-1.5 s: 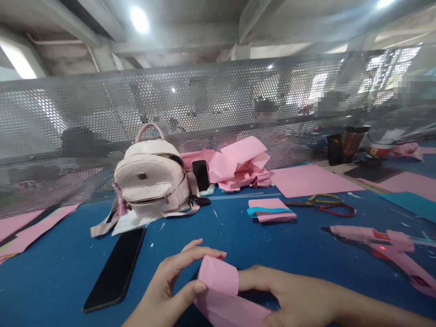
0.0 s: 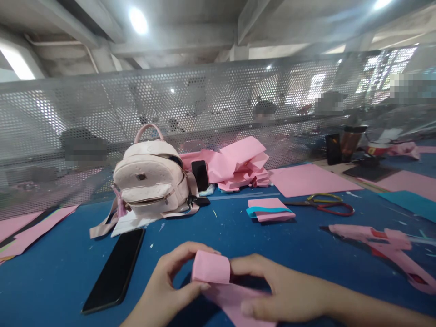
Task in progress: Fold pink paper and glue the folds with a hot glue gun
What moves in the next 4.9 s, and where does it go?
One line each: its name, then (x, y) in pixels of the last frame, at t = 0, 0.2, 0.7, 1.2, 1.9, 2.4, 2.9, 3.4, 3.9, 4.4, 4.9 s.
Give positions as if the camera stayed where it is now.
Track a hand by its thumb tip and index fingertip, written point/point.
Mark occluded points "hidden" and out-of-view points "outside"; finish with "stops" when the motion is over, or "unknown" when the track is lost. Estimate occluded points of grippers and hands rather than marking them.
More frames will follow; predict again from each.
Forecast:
folded pink paper piece: (221, 287) (221, 268) (223, 259) (222, 257) (213, 248) (213, 252) (212, 277) (221, 304) (220, 297) (227, 287) (222, 272)
pink hot glue gun: (384, 246) (384, 246) (384, 246) (384, 246) (384, 246) (384, 246) (384, 246) (384, 246) (384, 246) (384, 246) (363, 242)
left hand: (212, 283)/(215, 258) (209, 298)/(225, 284) (193, 259)/(196, 232) (205, 271)/(200, 240) (190, 259)/(198, 246) (194, 275)/(204, 264) (178, 244)/(190, 242) (187, 262)/(194, 241) (197, 282)/(204, 277) (214, 303)/(216, 269) (211, 296)/(209, 260)
right hand: (240, 315)/(212, 283) (236, 242)/(224, 242) (235, 231)/(232, 224) (238, 230)/(234, 228) (232, 247)/(227, 234) (237, 240)/(235, 239) (251, 278)/(231, 262) (243, 251)/(234, 256) (234, 275)/(225, 268) (337, 284)/(323, 277) unknown

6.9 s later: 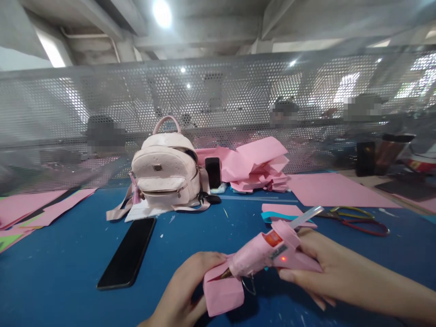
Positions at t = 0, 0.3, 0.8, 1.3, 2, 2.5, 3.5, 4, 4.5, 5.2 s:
folded pink paper piece: (225, 284) (225, 285) (225, 282) (225, 277) (224, 276) (224, 276) (223, 276) (223, 277) (221, 275) (225, 280)
pink hot glue gun: (272, 253) (274, 248) (277, 245) (281, 244) (280, 242) (281, 242) (283, 239) (283, 239) (289, 234) (277, 257)
left hand: (222, 296)/(229, 265) (221, 298)/(229, 265) (218, 295)/(225, 267) (216, 295)/(223, 267) (216, 297)/(224, 265) (215, 296)/(223, 265) (215, 297)/(222, 266) (214, 299)/(221, 268) (213, 295)/(220, 264) (218, 296)/(225, 265)
right hand: (273, 270)/(271, 263) (273, 266)/(274, 266) (279, 267)/(275, 262) (282, 265)/(282, 264) (280, 261)/(283, 261) (282, 260)/(282, 259) (283, 258)/(289, 260) (284, 258)/(292, 262) (290, 255)/(294, 257) (278, 276)/(285, 278)

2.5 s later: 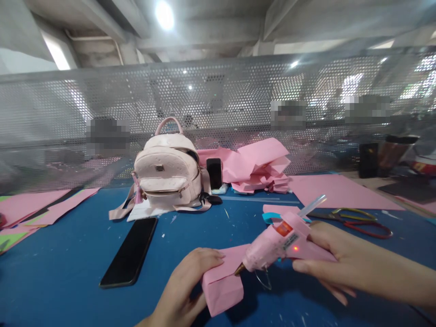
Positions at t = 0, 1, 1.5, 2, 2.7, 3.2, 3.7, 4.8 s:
folded pink paper piece: (226, 275) (225, 275) (226, 276) (224, 275) (227, 279) (227, 283) (228, 284) (228, 279)
pink hot glue gun: (283, 242) (285, 239) (285, 239) (291, 234) (279, 256) (277, 257) (277, 256) (281, 246)
right hand: (284, 260)/(284, 259) (285, 258)/(291, 260) (286, 258)/(294, 262) (292, 255)/(296, 258) (280, 276)/(287, 278) (278, 277)/(283, 278) (279, 276)/(283, 279) (283, 265)/(279, 262)

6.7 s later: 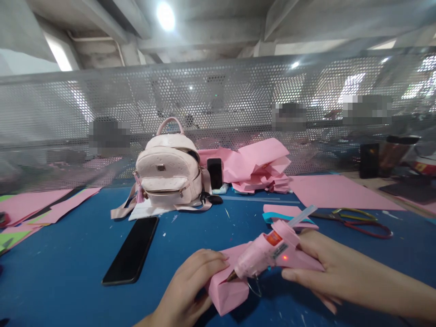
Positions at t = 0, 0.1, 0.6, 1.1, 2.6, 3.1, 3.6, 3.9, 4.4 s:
folded pink paper piece: (228, 282) (228, 284) (230, 292) stops
pink hot glue gun: (274, 251) (273, 251) (271, 256) (271, 263) (267, 262) (268, 262) (269, 261) (270, 259) (272, 258)
left hand: (222, 294)/(230, 268) (223, 296)/(231, 269) (226, 302)/(234, 270) stops
right hand: (276, 269)/(277, 263) (274, 269)/(274, 264) (274, 275)/(272, 269) (274, 283)/(287, 287) (269, 282)/(276, 282) (273, 283)/(282, 284) (275, 281)/(281, 281) (274, 279)/(282, 279) (278, 277)/(280, 275)

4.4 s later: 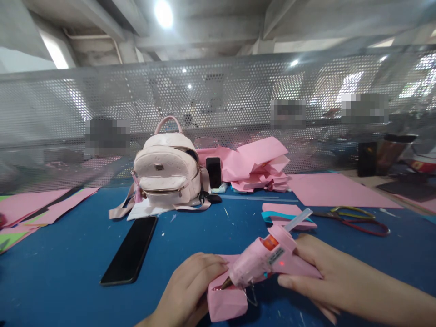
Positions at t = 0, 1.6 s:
pink hot glue gun: (270, 256) (279, 252)
right hand: (276, 276)/(279, 274) (285, 269)/(273, 252)

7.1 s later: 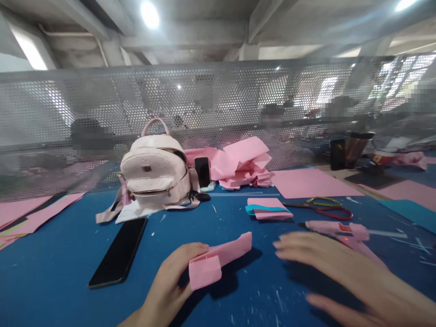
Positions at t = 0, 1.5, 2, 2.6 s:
folded pink paper piece: (217, 261) (207, 250) stops
left hand: (204, 275)/(207, 252) (187, 237)/(189, 223) (190, 254)/(187, 221) (191, 247)/(191, 221)
right hand: (307, 298)/(285, 262) (236, 255)/(220, 252) (240, 251)/(225, 249) (240, 250)/(224, 246)

